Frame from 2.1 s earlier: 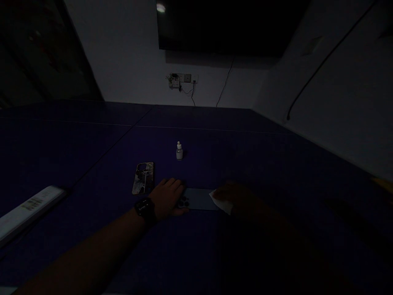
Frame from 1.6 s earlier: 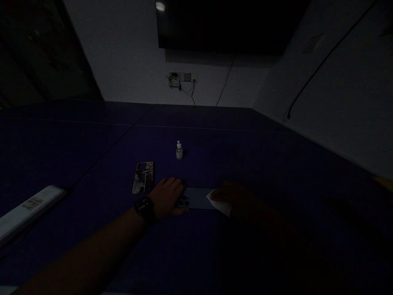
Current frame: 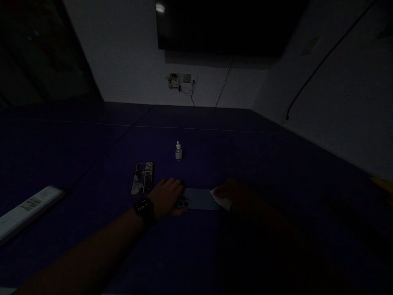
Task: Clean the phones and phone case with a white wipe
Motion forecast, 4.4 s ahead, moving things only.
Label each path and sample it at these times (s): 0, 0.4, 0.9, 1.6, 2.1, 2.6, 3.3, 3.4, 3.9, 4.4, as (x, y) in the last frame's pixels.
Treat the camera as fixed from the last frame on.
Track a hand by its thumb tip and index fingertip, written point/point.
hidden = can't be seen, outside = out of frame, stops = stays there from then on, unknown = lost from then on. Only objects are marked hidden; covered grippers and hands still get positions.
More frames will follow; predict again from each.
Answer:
white wipe: (222, 201) (220, 200) (222, 202) (214, 201) (218, 200) (221, 202) (219, 209) (219, 210) (223, 208) (224, 211)

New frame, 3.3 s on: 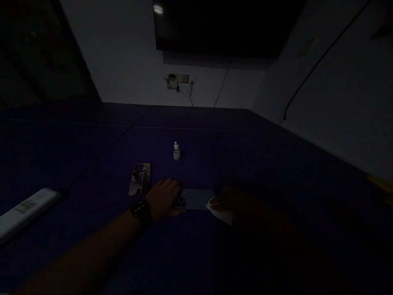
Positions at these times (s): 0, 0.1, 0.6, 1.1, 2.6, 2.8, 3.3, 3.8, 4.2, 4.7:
white wipe: (217, 210) (216, 211) (221, 209) (222, 212) (216, 209) (220, 212) (214, 211) (210, 217) (206, 215) (208, 210)

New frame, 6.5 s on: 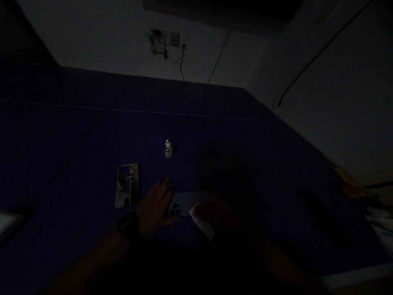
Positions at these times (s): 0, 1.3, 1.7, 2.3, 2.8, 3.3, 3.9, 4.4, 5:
white wipe: (202, 224) (200, 220) (190, 215) (196, 215) (192, 213) (189, 219) (189, 211) (192, 219) (199, 216)
right hand: (206, 226)/(193, 216) (205, 222)/(194, 215) (195, 224)/(181, 208) (197, 223)/(186, 213) (198, 221)/(184, 206) (196, 226)/(180, 213) (196, 221)/(181, 203) (199, 228)/(183, 217) (207, 221)/(190, 214)

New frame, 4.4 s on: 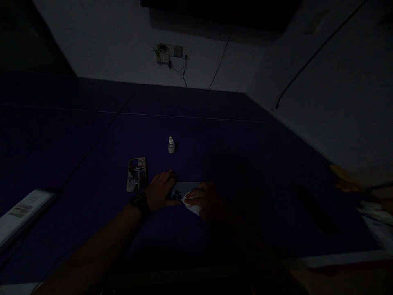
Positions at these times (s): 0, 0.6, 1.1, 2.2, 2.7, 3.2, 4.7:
white wipe: (192, 205) (198, 202) (191, 201) hidden (212, 196) (209, 193) (213, 190)
right hand: (198, 212)/(184, 203) (205, 207)/(191, 201) (199, 208)/(184, 203) unknown

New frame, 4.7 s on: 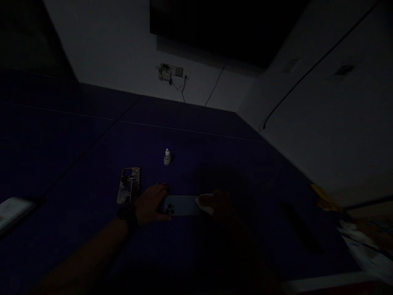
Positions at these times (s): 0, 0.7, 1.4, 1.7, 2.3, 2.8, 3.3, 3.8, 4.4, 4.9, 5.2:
white wipe: (205, 205) (192, 208) (195, 207) (196, 203) (192, 210) (185, 200) (190, 196) (188, 198) (181, 201) (179, 202) (183, 200)
right hand: (204, 207)/(195, 201) (197, 210)/(186, 203) (200, 213)/(188, 203) (201, 210)/(189, 199) (200, 216)/(186, 205) (190, 206)/(182, 201) (194, 203)/(186, 200) (188, 204)/(181, 202) stops

